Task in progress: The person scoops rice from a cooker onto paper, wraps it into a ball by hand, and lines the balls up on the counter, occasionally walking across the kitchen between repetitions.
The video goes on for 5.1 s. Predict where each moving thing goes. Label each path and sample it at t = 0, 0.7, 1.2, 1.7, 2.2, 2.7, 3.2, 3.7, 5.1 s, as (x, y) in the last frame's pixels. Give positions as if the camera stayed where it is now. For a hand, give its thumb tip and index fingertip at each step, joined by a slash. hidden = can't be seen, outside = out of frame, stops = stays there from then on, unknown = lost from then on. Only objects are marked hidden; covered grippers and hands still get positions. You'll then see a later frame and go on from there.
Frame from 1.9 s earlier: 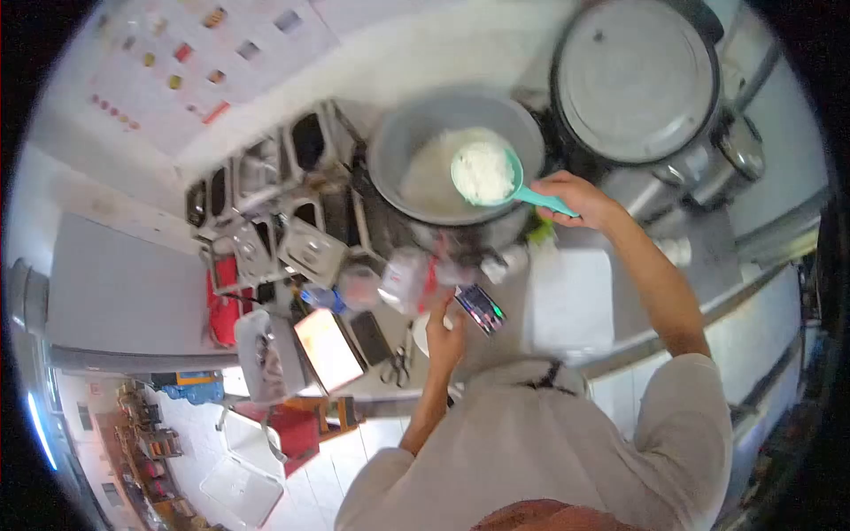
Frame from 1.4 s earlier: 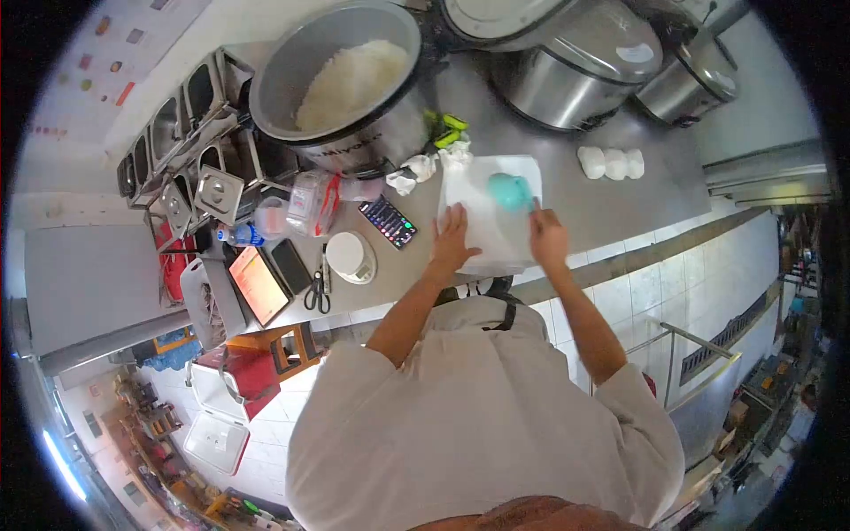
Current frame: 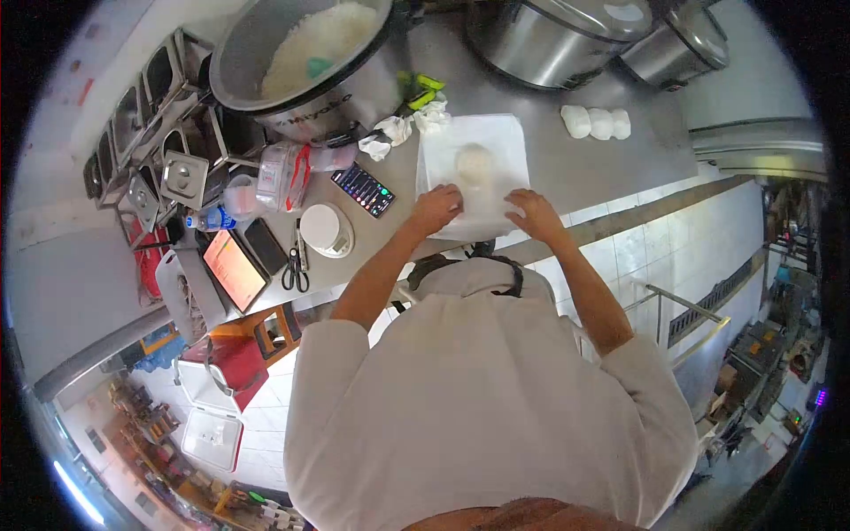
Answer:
left hand: (462, 211)/(457, 204) (452, 163)/(438, 163) (445, 173)/(431, 178) (444, 171)/(433, 180) (426, 158)/(433, 182) (444, 124)/(425, 110) (439, 157)/(433, 144) (466, 166)/(478, 150) (454, 179)/(454, 166)
right hand: (510, 210)/(507, 198) (499, 185)/(497, 175) (498, 206)/(494, 195) (505, 201)/(501, 194) (471, 195)/(473, 162) (474, 198)/(471, 164) (475, 199)/(473, 165) (472, 202)/(472, 170) (495, 180)/(495, 164)

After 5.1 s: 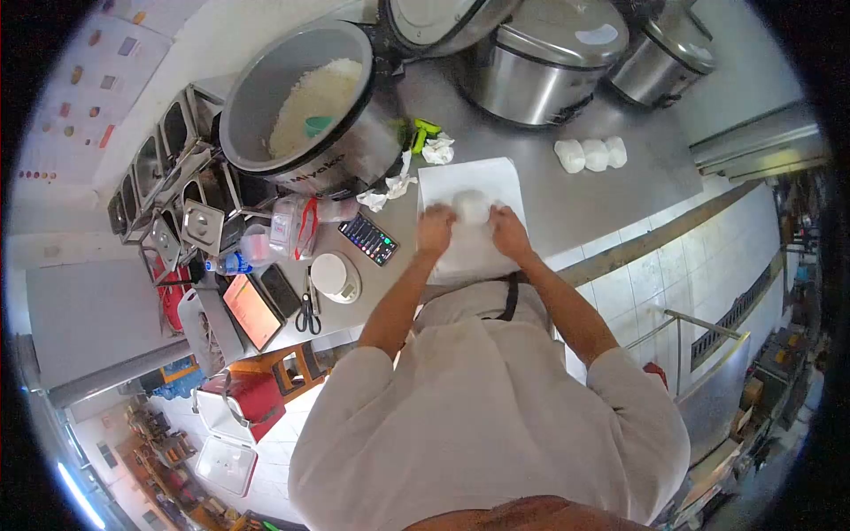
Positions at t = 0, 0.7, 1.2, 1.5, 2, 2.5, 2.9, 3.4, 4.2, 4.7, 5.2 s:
teal rice scoop: (317, 125) (317, 125) (317, 125) (317, 125) (317, 125) (317, 125) (316, 134) (305, 61) (330, 83) (343, 92) (329, 131)
white paper wrapper with rice: (471, 208) (545, 210) (552, 171) (541, 149) (537, 153) stops
left hand: (452, 225)/(452, 213) (545, 198)/(542, 191) (576, 158)/(560, 157) (557, 138)/(544, 130) (551, 152)/(540, 138) (315, 277)/(317, 274) (259, 234)/(257, 229) (271, 201)/(244, 193) (310, 180)/(250, 178) (312, 181)/(252, 177) (313, 187)/(251, 176)
right hand: (492, 224)/(491, 208) (563, 180)/(548, 189) (572, 165)/(563, 161) (586, 153)/(591, 131) (565, 148)/(566, 133) (363, 221)/(372, 222) (305, 126)/(305, 123) (303, 85)/(289, 74) (325, 73)/(327, 65) (339, 82)/(342, 79) (326, 112)/(332, 108)

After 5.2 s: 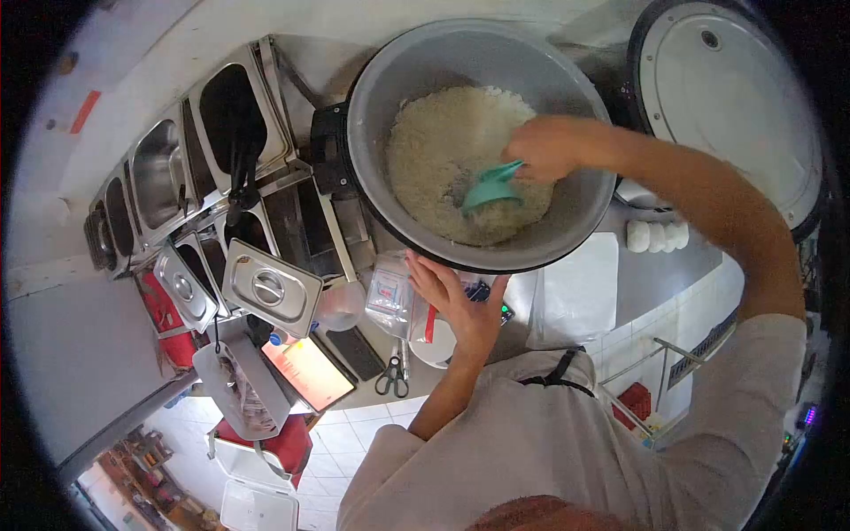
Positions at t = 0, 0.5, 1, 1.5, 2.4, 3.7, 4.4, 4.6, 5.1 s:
teal rice scoop: (493, 187) (438, 200) (426, 166) (523, 179) (573, 284) hidden (509, 176) stops
white paper wrapper with rice: (578, 287) (578, 287) (578, 287) (578, 287) (577, 290) (593, 298) (583, 295) (585, 291) (570, 279)
left hand: (500, 278)/(420, 255) (497, 277)/(423, 252) (500, 275)/(422, 256) (476, 306)/(432, 289) (556, 330)/(555, 282) (567, 327)/(566, 322) (563, 300)/(546, 297) (556, 293)/(550, 309) (564, 271)/(547, 266)
right hand: (530, 180)/(530, 171) (479, 197)/(482, 189) (466, 178)/(473, 169) (606, 224)/(588, 242) (592, 328)/(605, 312) (623, 331)/(621, 320) (592, 334)/(593, 320) (585, 329)/(594, 304) unknown

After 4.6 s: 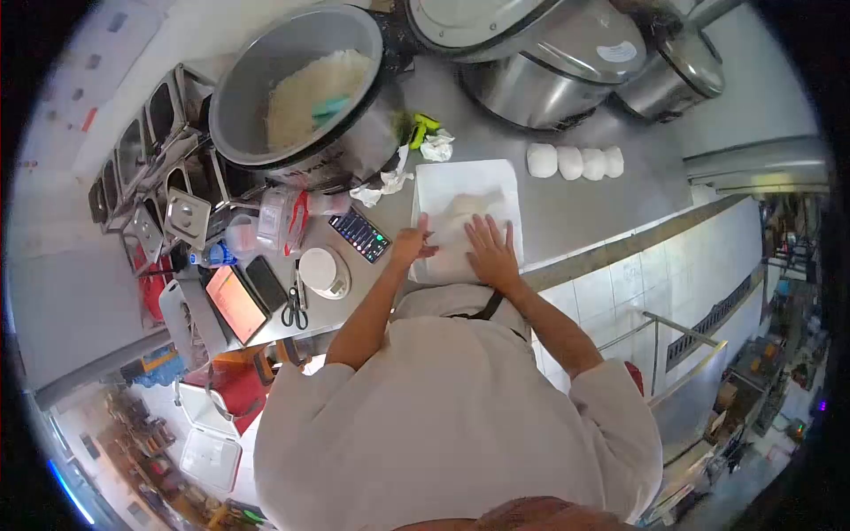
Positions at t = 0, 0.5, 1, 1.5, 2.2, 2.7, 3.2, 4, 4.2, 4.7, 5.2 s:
teal rice scoop: (329, 108) (329, 108) (329, 108) (329, 108) (329, 108) (329, 108) (329, 108) (329, 108) (329, 108) (321, 116) (311, 85)
white paper wrapper with rice: (467, 216) (467, 213) (470, 215) (470, 215) (467, 215) (481, 223) (537, 219) (631, 167) (636, 159) hidden hidden
left hand: (426, 217)/(429, 237) (449, 201)/(435, 200) (456, 209)/(461, 197) (451, 242)/(463, 221) (447, 225)/(447, 219) (467, 232)/(472, 217) (525, 216)/(520, 201) (508, 227)/(486, 198) (414, 237)/(393, 222) (274, 208)/(241, 203) (281, 174)/(228, 165)

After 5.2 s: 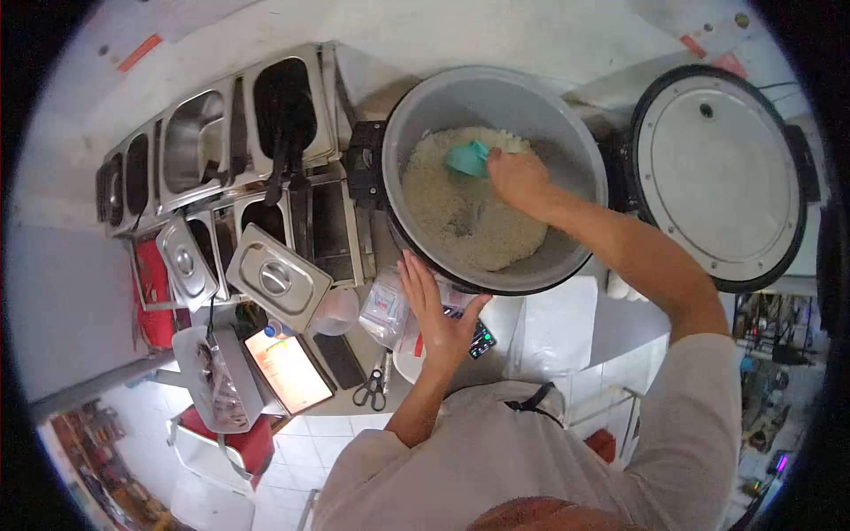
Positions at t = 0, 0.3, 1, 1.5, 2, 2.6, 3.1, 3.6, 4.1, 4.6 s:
teal rice scoop: (469, 158) (458, 226) (443, 232) (482, 205) (592, 320) (545, 320) (556, 311) (539, 200) (467, 216) (467, 216)
left hand: (490, 297)/(413, 257) (488, 297)/(415, 257) (484, 299)/(413, 257) (482, 298)/(413, 256) (521, 366)/(516, 347) (538, 370)/(537, 334) (536, 370)/(532, 335) (540, 360)/(544, 353) (545, 367)/(547, 360) (555, 357)/(550, 355)
right hand: (506, 176)/(505, 160) (493, 241)/(497, 235) (477, 243)/(487, 242) (528, 204)/(533, 222) (619, 340)/(608, 349) (581, 355)/(584, 340) (583, 346)/(590, 331) (621, 310)/(636, 285) (590, 359)/(592, 347) (588, 357)/(586, 353)

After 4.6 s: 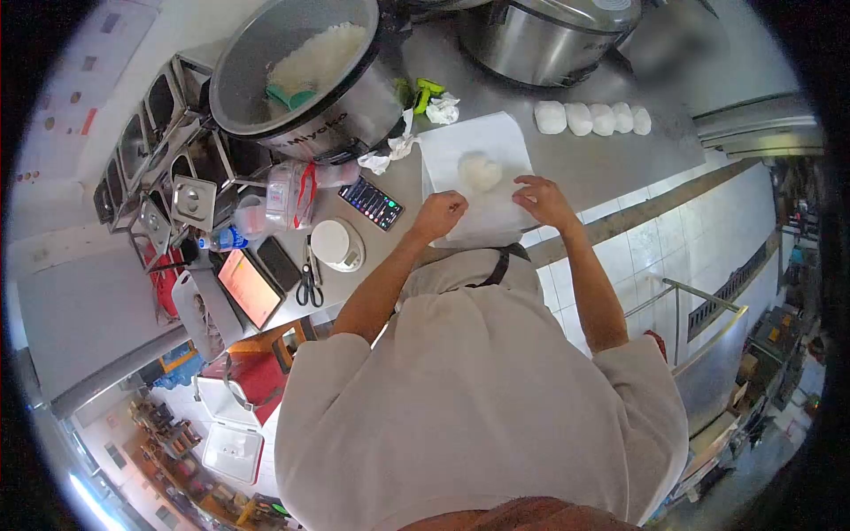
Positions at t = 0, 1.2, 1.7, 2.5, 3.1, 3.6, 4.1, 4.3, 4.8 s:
left hand: (465, 205)/(462, 206) (454, 192)/(444, 187) (456, 170)/(438, 175) (467, 149)/(467, 148) (471, 188)/(480, 168) (447, 201)/(452, 185) (457, 190)/(457, 180) (461, 191)/(462, 183) (481, 205)/(479, 193)
right hand: (518, 201)/(518, 198) (485, 213)/(483, 182) (482, 213)/(481, 183) (486, 215)/(484, 183) (494, 213)/(486, 183) (509, 182)/(501, 167) (500, 175)/(500, 173) (503, 185)/(498, 170) (492, 159)/(490, 158)

